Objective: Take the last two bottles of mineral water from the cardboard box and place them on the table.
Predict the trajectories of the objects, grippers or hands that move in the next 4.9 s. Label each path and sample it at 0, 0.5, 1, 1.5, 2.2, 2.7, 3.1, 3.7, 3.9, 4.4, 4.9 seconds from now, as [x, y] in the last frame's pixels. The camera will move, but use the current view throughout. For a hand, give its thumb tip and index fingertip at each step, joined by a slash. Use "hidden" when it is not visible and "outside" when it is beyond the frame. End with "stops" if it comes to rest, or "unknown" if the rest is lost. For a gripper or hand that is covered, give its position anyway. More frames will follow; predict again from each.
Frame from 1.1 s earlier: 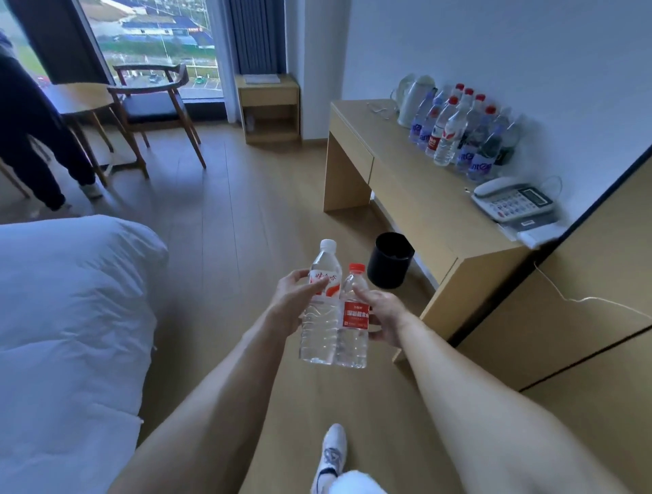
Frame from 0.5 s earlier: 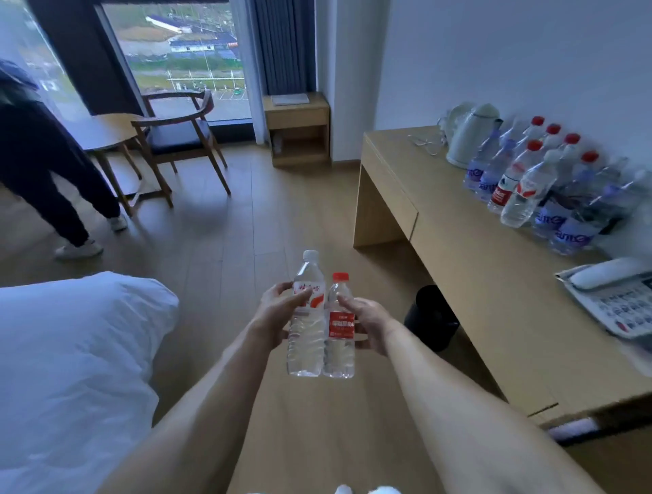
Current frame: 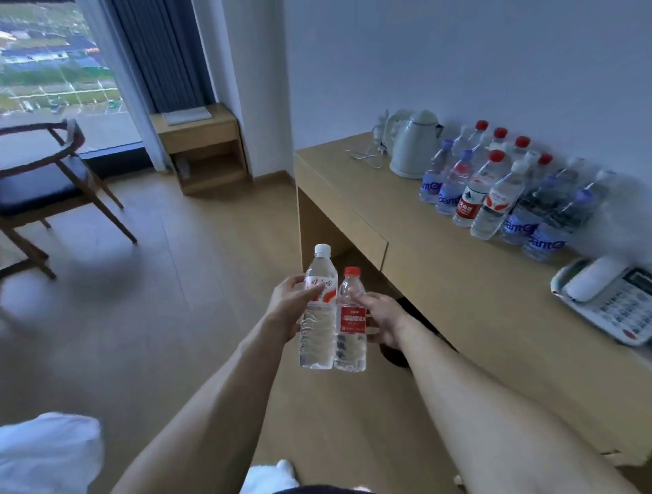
tall white-capped water bottle with red and white label: [319, 309] [409, 229] [489, 217] [520, 227] [516, 225] [524, 213] stops
small red-capped water bottle with red label: [351, 321] [431, 248] [512, 228] [545, 241] [539, 241] [547, 236] [544, 231] stops
left hand: [325, 286]/[316, 281] [420, 208]/[416, 203] [494, 213]/[496, 195] [516, 228]/[533, 202] [534, 204]/[551, 186] [547, 190]/[561, 177] [546, 191]/[560, 176] [545, 190]/[560, 177] [546, 191]/[560, 177] [546, 191]/[559, 176] [521, 177]/[539, 156]
right hand: [346, 289]/[352, 296] [438, 221]/[434, 236] [515, 210]/[526, 216] [537, 233]/[560, 229] [533, 231]/[554, 229] [545, 231]/[566, 225] [544, 227]/[563, 224] stops

